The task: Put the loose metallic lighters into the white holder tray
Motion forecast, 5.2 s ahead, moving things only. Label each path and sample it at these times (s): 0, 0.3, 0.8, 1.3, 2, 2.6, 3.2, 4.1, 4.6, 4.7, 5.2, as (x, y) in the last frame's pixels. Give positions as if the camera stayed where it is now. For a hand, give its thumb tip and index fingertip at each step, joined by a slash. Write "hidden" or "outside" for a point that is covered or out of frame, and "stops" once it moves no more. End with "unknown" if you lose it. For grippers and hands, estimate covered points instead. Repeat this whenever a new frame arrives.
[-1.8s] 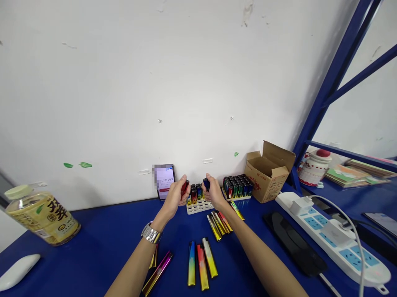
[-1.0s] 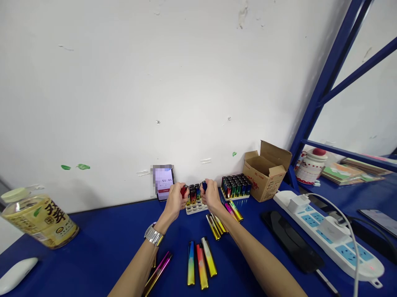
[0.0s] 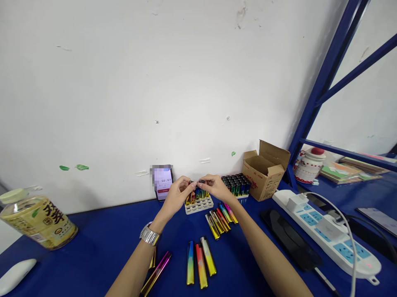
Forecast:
red metallic lighter: (190, 188) (195, 192) (195, 193) (193, 196) hidden hidden hidden hidden hidden hidden hidden
dark blue metallic lighter: (201, 186) (202, 190) (201, 191) (198, 195) hidden hidden hidden hidden hidden hidden hidden
magenta and gold lighter: (153, 258) (153, 258) (153, 258) (153, 258) (177, 211) (179, 209) (181, 212) (182, 213) (179, 203) stops
silver and gold lighter: (212, 227) (212, 227) (212, 227) (212, 227) (191, 216) (204, 206) (208, 205) (209, 207) (206, 199) (210, 195) (209, 195)
left hand: (197, 183)/(193, 185) (201, 190)/(199, 191) (197, 193)/(199, 191) (172, 205)/(170, 210) (178, 213)/(176, 217) (176, 196)/(183, 210) (182, 201)/(182, 220) (183, 203)/(181, 222) (183, 200)/(187, 202) (186, 202)/(187, 199) (190, 204)/(187, 202)
right hand: (198, 183)/(197, 186) (203, 191)/(200, 191) (205, 191)/(200, 187) (211, 223)/(218, 218) (192, 224)/(196, 221) (203, 193)/(200, 206) (207, 198)/(208, 210) (208, 198)/(208, 211) (211, 189)/(205, 195) (211, 188)/(208, 192) (212, 190)/(208, 187)

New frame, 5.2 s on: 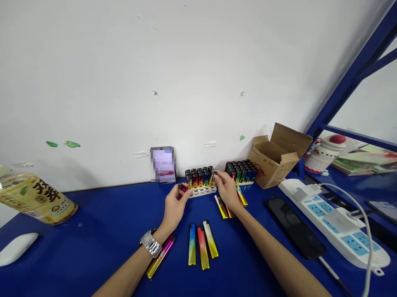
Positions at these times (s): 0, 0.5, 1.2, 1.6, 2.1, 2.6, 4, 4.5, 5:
magenta and gold lighter: (183, 189) (185, 187) (188, 184) stops
magenta and gold lighter: (161, 257) (161, 257) (161, 257) (161, 257) (172, 241) (184, 195) (190, 199) stops
white and gold lighter: (211, 239) (211, 239) (211, 239) (211, 239) (211, 240) (204, 194) (207, 189) (215, 194) (216, 193)
left hand: (191, 189)/(188, 186) (189, 188)/(187, 189) (188, 186)/(186, 184) (183, 187)/(183, 188) (173, 239)/(171, 240) (191, 191)/(189, 194) (196, 195)/(191, 205) unknown
right hand: (216, 175)/(211, 172) (216, 177)/(213, 173) (215, 181)/(213, 174) (217, 180)/(217, 173) (206, 226)/(217, 224) (203, 198)/(207, 200) (206, 193)/(207, 188) (214, 183)/(216, 199) (217, 184)/(217, 199)

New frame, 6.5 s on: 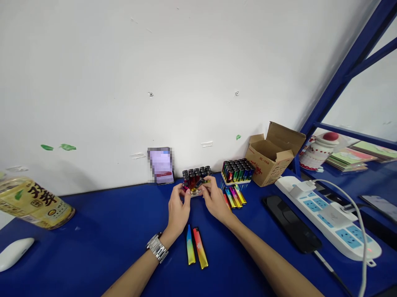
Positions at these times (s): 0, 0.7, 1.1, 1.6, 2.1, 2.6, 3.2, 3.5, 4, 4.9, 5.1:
blue and gold lighter: (190, 245) (190, 245) (190, 245) (195, 247) (191, 198) (187, 202) (187, 206) (189, 203) (203, 203) (206, 207) (207, 205)
silver and gold lighter: (218, 217) (218, 217) (218, 217) (210, 208) (203, 200) (206, 198) (205, 199) (205, 198) (206, 203) (184, 203) (182, 204)
left hand: (189, 189)/(185, 185) (185, 191)/(186, 191) (188, 234)/(180, 243) (195, 229)/(188, 237) (195, 195)/(193, 195) (198, 197)/(194, 199) (187, 197)/(188, 214) (187, 192)/(196, 206) (204, 206)/(208, 201) (181, 192)/(183, 199) (179, 190)/(180, 204)
right hand: (203, 187)/(200, 178) (204, 191)/(197, 183) (212, 194)/(211, 192) (211, 207)/(214, 199) (206, 207)/(203, 203) (204, 197)/(204, 203) (202, 199)/(204, 206) (204, 197)/(203, 205) (209, 195)/(202, 189) (194, 209)/(200, 208) (200, 210)/(201, 208)

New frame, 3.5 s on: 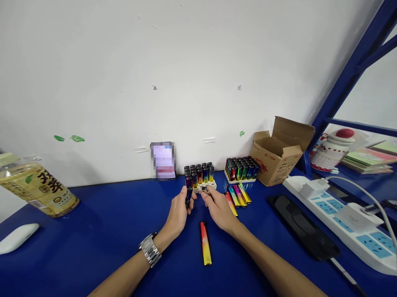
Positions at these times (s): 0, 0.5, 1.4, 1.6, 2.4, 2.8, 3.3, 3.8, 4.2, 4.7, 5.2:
blue and gold lighter: (188, 197) (202, 198) (206, 203) (208, 202) (205, 186) (205, 183) (199, 182) (195, 183) stops
silver and gold lighter: (205, 191) (204, 195) (182, 195) (181, 195) (184, 195) (185, 195) (187, 195) (187, 194) (186, 194) (195, 194) (210, 179)
left hand: (186, 186)/(195, 201) (203, 200)/(208, 196) (180, 185)/(182, 192) (179, 183)/(179, 198) (183, 185)/(182, 199) (184, 186)/(185, 196) (185, 186)/(187, 197) (186, 186)/(187, 198) (185, 186)/(187, 196) (198, 195)/(195, 193) (211, 221)/(197, 227)
right hand: (204, 192)/(203, 200) (209, 189)/(202, 184) (194, 204)/(200, 205) (200, 206)/(202, 205) (206, 195)/(207, 185) (201, 186)/(198, 184) (200, 186)/(199, 176) (200, 185)/(205, 178) (200, 191)/(196, 175) (198, 189)/(196, 196) (209, 178)/(206, 176)

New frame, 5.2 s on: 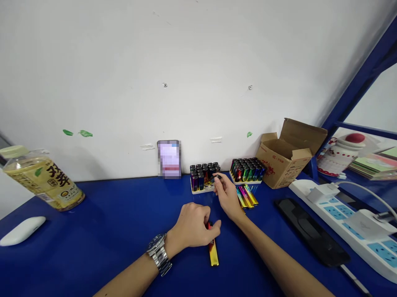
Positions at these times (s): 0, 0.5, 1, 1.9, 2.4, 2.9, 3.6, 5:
red and yellow lighter: (212, 246) (207, 216) (200, 194) (193, 199) (193, 187) (217, 182) (209, 180) (208, 181)
red and gold lighter: (239, 206) (239, 206) (230, 202) (215, 197) (211, 201) (214, 203) (203, 201) (194, 201)
left hand: (218, 222)/(203, 227) (209, 210)/(202, 217) (203, 197)/(201, 197) (201, 194)/(190, 207) (195, 188)/(199, 198) (205, 201)/(208, 191) (201, 189)/(200, 191) (192, 189)/(194, 209)
right hand: (216, 178)/(212, 176) (213, 184)/(210, 176) (226, 197)/(228, 193) (213, 197)/(215, 196) (207, 198)/(208, 196) (220, 182)/(220, 180) (216, 186)/(210, 178) (214, 190)/(211, 179)

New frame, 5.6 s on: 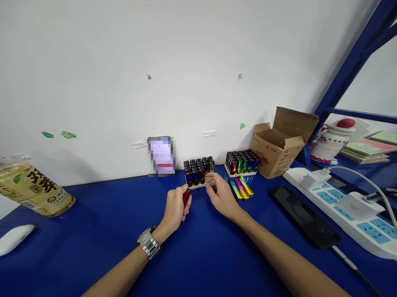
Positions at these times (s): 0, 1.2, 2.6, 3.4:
red and gold lighter: (186, 196) (212, 179) (211, 177) (207, 173)
left hand: (185, 184)/(188, 204) (198, 189)/(207, 192) (200, 191)/(203, 194) (200, 192)/(203, 196)
right hand: (208, 184)/(205, 176) (215, 175)/(215, 171) (209, 177)/(211, 184) (226, 180)/(228, 177)

